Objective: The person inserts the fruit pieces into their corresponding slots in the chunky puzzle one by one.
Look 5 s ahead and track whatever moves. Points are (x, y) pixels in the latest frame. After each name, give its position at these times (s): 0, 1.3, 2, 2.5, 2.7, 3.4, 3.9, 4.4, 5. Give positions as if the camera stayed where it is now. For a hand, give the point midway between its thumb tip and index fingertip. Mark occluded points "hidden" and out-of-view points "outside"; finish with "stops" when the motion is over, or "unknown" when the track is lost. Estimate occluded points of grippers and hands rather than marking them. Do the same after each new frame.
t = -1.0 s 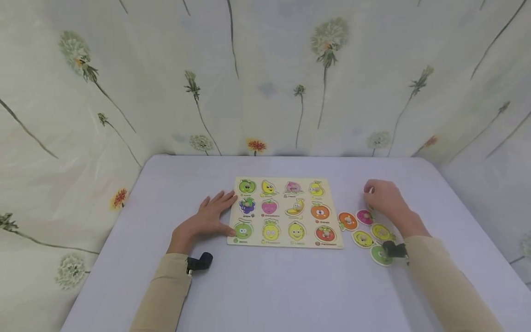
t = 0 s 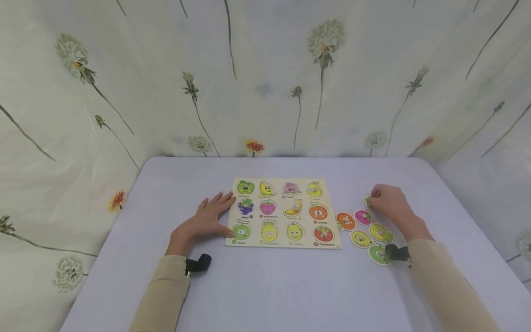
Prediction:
yellow mango puzzle piece: (370, 202) (362, 197) (349, 191) (341, 189) (338, 188) (327, 186) (322, 187) (312, 187) (304, 188)
right hand: (376, 200) (367, 193) (354, 189) (346, 188) (343, 188) (333, 186) (328, 187) (319, 187) (311, 188)

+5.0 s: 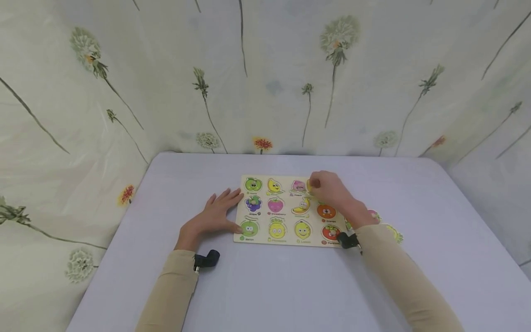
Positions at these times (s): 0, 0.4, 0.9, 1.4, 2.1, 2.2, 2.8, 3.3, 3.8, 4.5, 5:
yellow mango puzzle piece: (312, 186) (308, 188) (303, 188) (296, 190) (286, 190) (285, 190) (283, 189) (279, 187) (277, 186) (274, 185) (273, 185)
right hand: (319, 187) (315, 188) (310, 189) (303, 190) (292, 190) (292, 190) (289, 190) (285, 189) (283, 188) stops

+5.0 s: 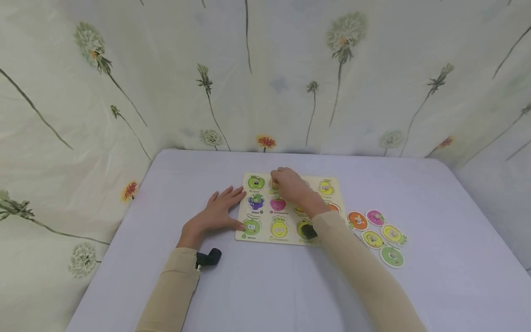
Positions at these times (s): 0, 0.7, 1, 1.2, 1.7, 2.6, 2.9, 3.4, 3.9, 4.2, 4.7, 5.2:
right hand: (283, 184) (283, 185) (283, 185) (283, 184) (284, 185) (287, 190) (287, 191) (287, 189) (301, 191) (305, 193) (314, 195) (324, 199)

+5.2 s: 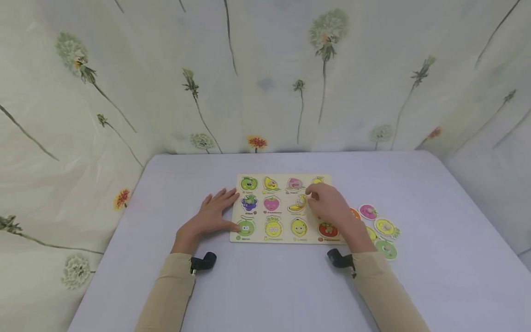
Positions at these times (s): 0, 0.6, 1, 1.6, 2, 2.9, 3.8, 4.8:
orange fruit puzzle piece: (355, 215) (355, 215) (355, 215) (355, 215) (351, 217) (350, 216) (345, 212) (332, 211)
right hand: (316, 196) (324, 198) (334, 198) (351, 208) (356, 215) (357, 215) (352, 211) (340, 211)

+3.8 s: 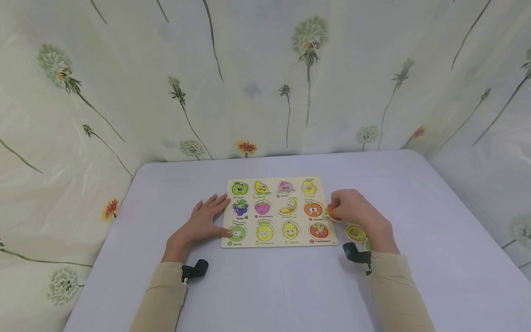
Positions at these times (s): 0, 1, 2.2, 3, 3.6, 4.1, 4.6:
orange fruit puzzle piece: (334, 212) (322, 212) (319, 211) (316, 210) stops
right hand: (341, 211) (329, 212) (328, 209) (323, 208) stops

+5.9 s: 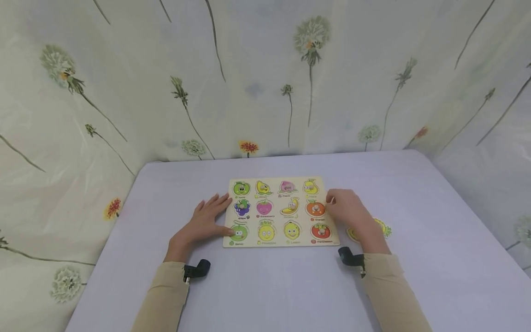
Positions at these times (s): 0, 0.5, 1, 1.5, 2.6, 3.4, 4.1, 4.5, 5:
pink strawberry puzzle piece: hidden hidden hidden (357, 212) (357, 210) (355, 211) (348, 209) (345, 208) (339, 205)
right hand: (334, 203) (345, 201) (355, 202) (360, 204) (363, 210) (359, 209) (354, 208) (350, 207) (344, 205)

